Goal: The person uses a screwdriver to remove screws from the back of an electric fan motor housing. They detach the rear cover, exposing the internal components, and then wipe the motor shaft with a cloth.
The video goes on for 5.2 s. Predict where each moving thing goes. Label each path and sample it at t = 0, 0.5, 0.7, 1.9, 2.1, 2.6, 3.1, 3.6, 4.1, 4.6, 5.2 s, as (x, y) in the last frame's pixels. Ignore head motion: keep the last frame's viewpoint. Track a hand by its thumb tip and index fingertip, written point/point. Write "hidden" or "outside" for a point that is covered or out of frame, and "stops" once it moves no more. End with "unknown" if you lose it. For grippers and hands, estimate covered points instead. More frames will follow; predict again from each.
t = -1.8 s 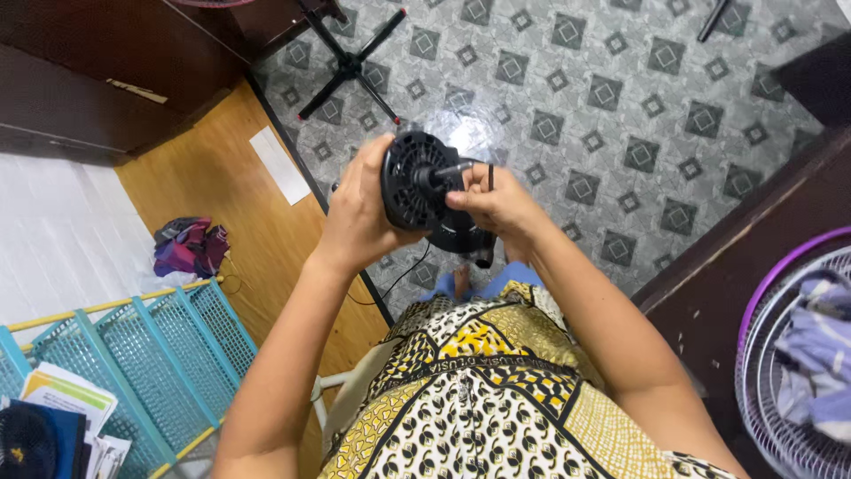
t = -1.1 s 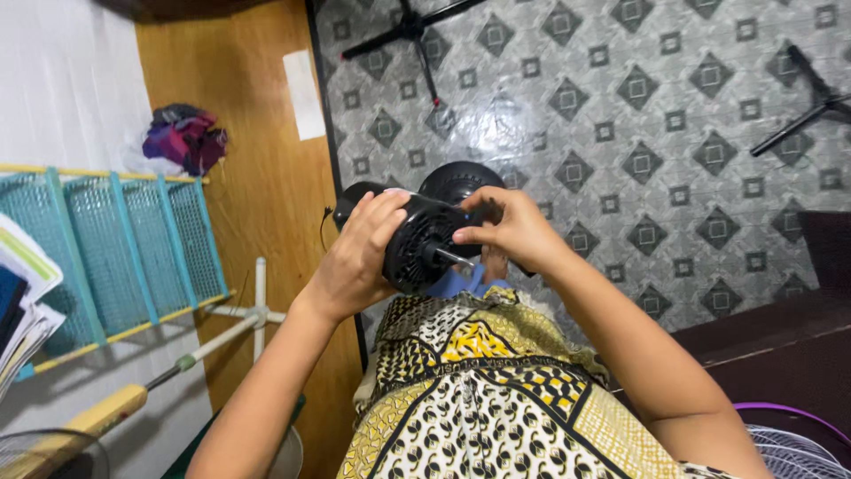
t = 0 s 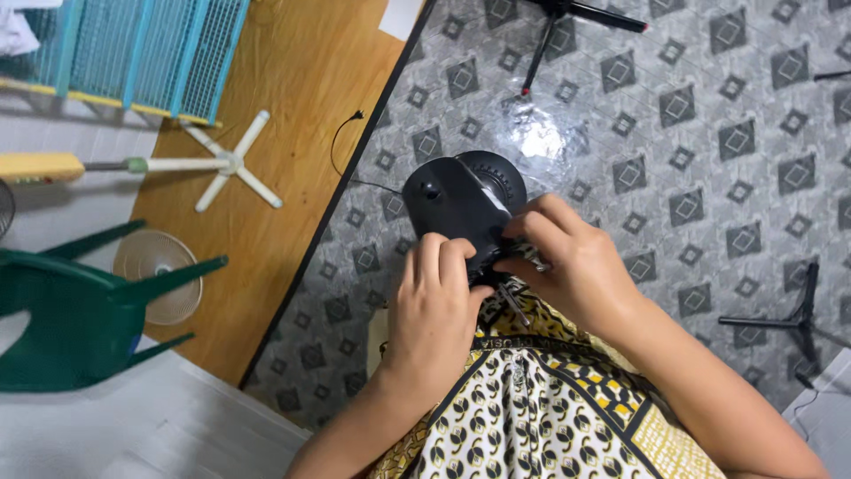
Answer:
black stand fan with motor housing: (452, 206) (453, 201) (452, 198) (456, 212) (454, 209) (460, 205) (549, 229) (636, 265) (632, 250) (627, 248) (621, 264)
round black vented motor cover: (488, 263) (491, 263) (491, 261) (498, 262) (505, 252) (504, 248) (584, 266) (653, 283) (648, 280) (654, 282) (656, 295)
black-handled screwdriver: hidden hidden hidden (572, 267) (570, 266) (581, 295) (566, 380) (557, 425) hidden hidden hidden
left hand: (484, 289)/(467, 252) (476, 277)/(469, 258) (475, 277)/(469, 256) (475, 301)/(460, 281) (483, 337)/(468, 273) (471, 317)/(461, 265) (534, 319)/(543, 269) (601, 312)/(610, 292) (597, 312)/(621, 288) (600, 316)/(630, 292) (600, 328)/(639, 294)
right hand: (501, 267)/(510, 233) (508, 268)/(520, 243) (508, 266)/(519, 243) (519, 261)/(535, 240) (524, 252)/(538, 226) (591, 229)/(579, 216) (599, 375)/(589, 386) (560, 426)/(554, 433) (545, 474)/outside (554, 463)/(588, 478) (594, 322)/(757, 282)

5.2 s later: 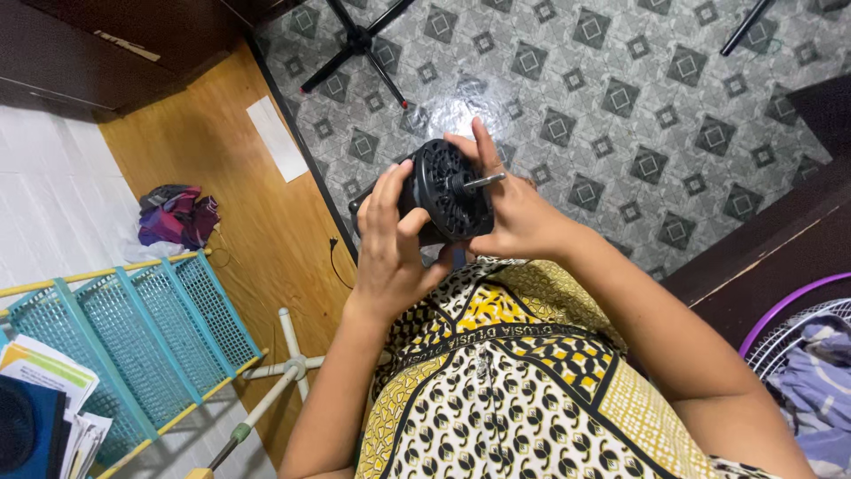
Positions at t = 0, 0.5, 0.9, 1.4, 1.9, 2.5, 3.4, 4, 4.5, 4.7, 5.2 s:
black stand fan with motor housing: (403, 202) (397, 206) (400, 211) (387, 220) (369, 249) (369, 251) (361, 246) (355, 234) (400, 207) (403, 206) (409, 191)
round black vented motor cover: (452, 190) (451, 192) (451, 199) (441, 223) (422, 259) (452, 233) (561, 182) (579, 190) (543, 273) (543, 277) (534, 290)
left hand: (462, 246)/(425, 210) (452, 239)/(424, 214) (458, 246)/(407, 200) (430, 262)/(396, 210) (387, 284)/(376, 236) (378, 284)/(367, 220) (376, 276)/(354, 210) (375, 258)/(359, 197) (434, 256)/(362, 196) (363, 234)/(317, 195) (350, 188)/(382, 177)
right hand: (457, 245)/(478, 113) (474, 231)/(442, 157) (464, 247)/(457, 132) (485, 244)/(433, 164) (431, 243)/(413, 212) (472, 224)/(461, 203) (539, 131)/(516, 147) (569, 147)/(548, 153) (492, 240)/(478, 239) (494, 235)/(482, 235) (490, 241)/(473, 215)

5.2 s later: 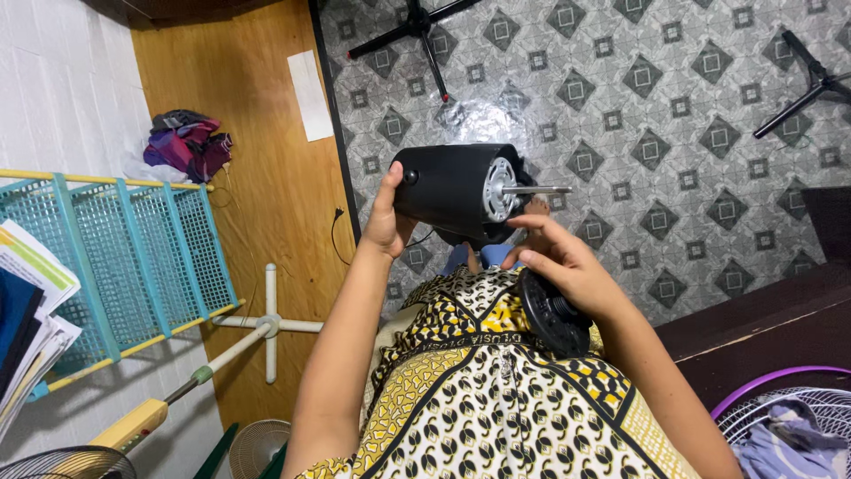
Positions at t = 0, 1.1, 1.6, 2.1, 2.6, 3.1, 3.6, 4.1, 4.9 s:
black stand fan with motor housing: (449, 185) (452, 188) (454, 191) (462, 191) (463, 202) (460, 192) (453, 186) (419, 179) (451, 162)
round black vented motor cover: (553, 313) (519, 327) (522, 331) (526, 337) (516, 333) (496, 318) (531, 309) (651, 322) (574, 339)
left hand: (394, 166)/(425, 164) (404, 174)/(427, 154) (398, 177)/(427, 154) (393, 170)/(435, 147) (409, 197)/(423, 147) (392, 169)/(428, 143) (386, 161)/(430, 146) (352, 163)/(401, 154) (592, 329)/(596, 311)
right hand: (523, 256)/(511, 226) (487, 267)/(477, 234) (487, 269)/(484, 238) (493, 270)/(488, 241) (482, 271)/(483, 261) (480, 250)/(478, 230) (540, 244)/(532, 246) (635, 272)/(603, 269) (574, 295)/(568, 282)

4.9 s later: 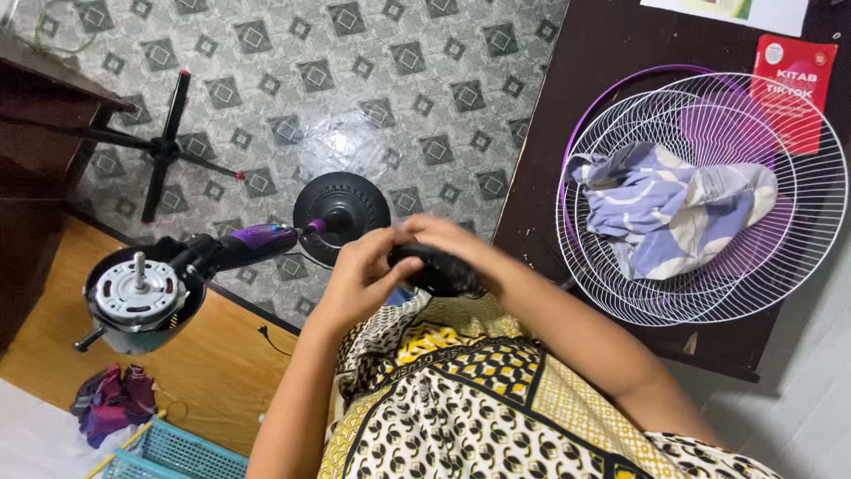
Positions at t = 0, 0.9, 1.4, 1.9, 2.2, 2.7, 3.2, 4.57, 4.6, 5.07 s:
round black vented motor cover: (436, 270) (399, 221) (360, 229) (363, 221) (371, 218) (385, 213) hidden (336, 238) (331, 239) (317, 242)
lavender and white cloth: (665, 209) (733, 245) (381, 210) (335, 214) (348, 213) (351, 188) (378, 210) (274, 191) (281, 190) (329, 206)
left hand: (417, 260)/(409, 244) (347, 230)/(367, 211) (285, 259)/(315, 223) (310, 221)/(317, 205) (317, 216)/(342, 194) (329, 207)/(359, 193) (332, 200)/(364, 184) (259, 258)/(285, 229) (254, 261)/(279, 231) (250, 275)/(280, 240)
right hand: (420, 234)/(408, 229) (713, 193)/(735, 158) (435, 222)/(403, 194) (381, 234)/(354, 217) (372, 232)/(352, 218) (372, 212)/(354, 204) (407, 224)/(391, 221) (345, 217)/(312, 219) (344, 223)/(315, 223) (344, 259)/(339, 255)

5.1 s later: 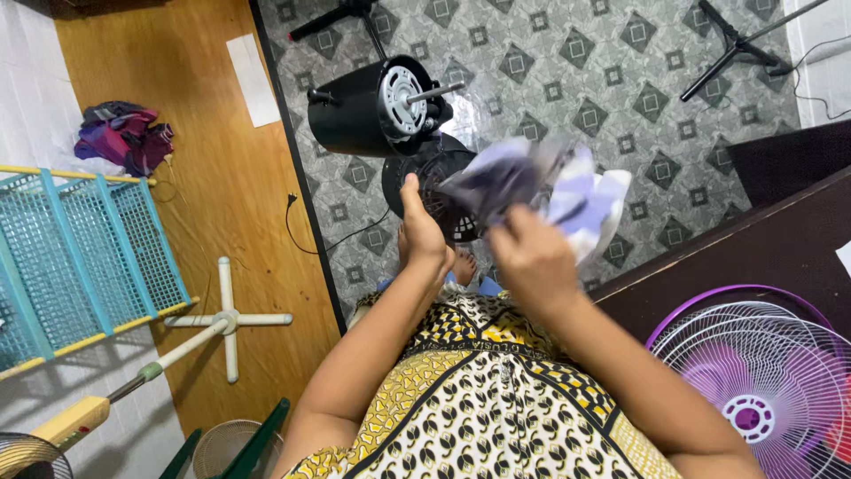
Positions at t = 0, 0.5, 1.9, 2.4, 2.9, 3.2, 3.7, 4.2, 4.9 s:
black stand fan with motor housing: (366, 109) (366, 109) (366, 109) (366, 109) (366, 109) (366, 109) (420, 116) (441, 108) (435, 109)
round black vented motor cover: (449, 197) (480, 224) hidden (758, 355) stops
lavender and white cloth: (545, 193) (519, 180) (772, 367) (549, 248) (527, 238) (526, 224) (565, 139) (513, 179) (583, 130)
left hand: (406, 180)/(441, 174) (441, 193)/(458, 192) (509, 268)/(515, 237) (504, 224)/(502, 223) (502, 219)/(518, 223) (435, 216)/(426, 207) (377, 165)/(412, 161) (399, 156)/(417, 148) (394, 148)/(418, 144)
right hand: (502, 236)/(501, 230) (528, 208)/(531, 208) (764, 350)/(752, 338) (588, 258)/(583, 252) (548, 256)/(533, 231) (543, 206)/(548, 193) (502, 194)/(483, 167) (482, 211)/(472, 198) (539, 161)/(527, 134)

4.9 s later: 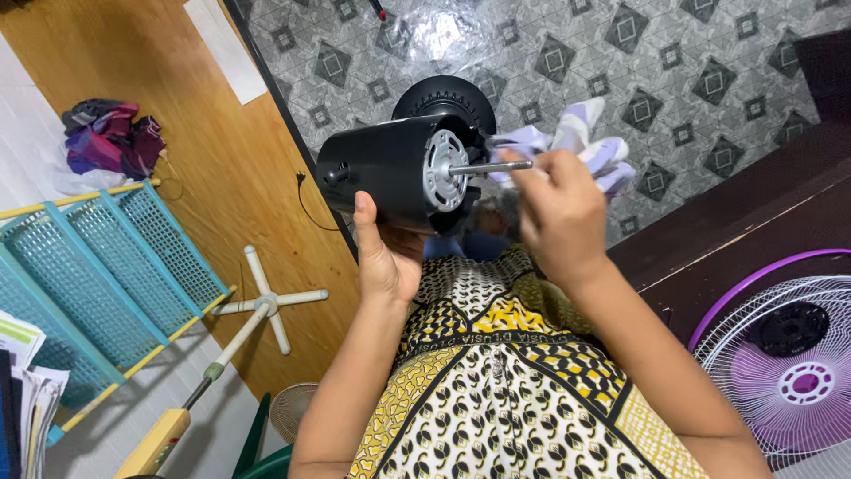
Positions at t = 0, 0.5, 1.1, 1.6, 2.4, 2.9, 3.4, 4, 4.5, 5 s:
black stand fan with motor housing: (390, 170) (383, 170) (406, 162) (431, 69) (431, 69) (431, 69) (431, 69) (431, 69) (431, 69) (417, 42)
black-handled screwdriver: hidden hidden hidden hidden hidden (687, 291) (684, 332) (665, 330) (660, 198) (512, 121)
lavender and white cloth: (569, 149) (515, 157) (526, 198) (508, 197) (561, 153) outside outside (846, 173) stops
left hand: (357, 198)/(386, 173) (357, 194)/(390, 171) (387, 185)/(350, 157) (457, 246)/(453, 234) (682, 237)/(770, 198) outside outside (696, 241)/(711, 224) (376, 166)/(372, 140) (477, 89)/(469, 52)
right hand: (522, 188)/(505, 162) (499, 206)/(479, 177) (565, 209)/(555, 194) (585, 240)/(584, 226) (678, 327)/(688, 310) (690, 328)/(698, 317) (703, 363)/(714, 359) (692, 314)/(677, 310) (637, 205)/(642, 199) (512, 103)/(513, 106)

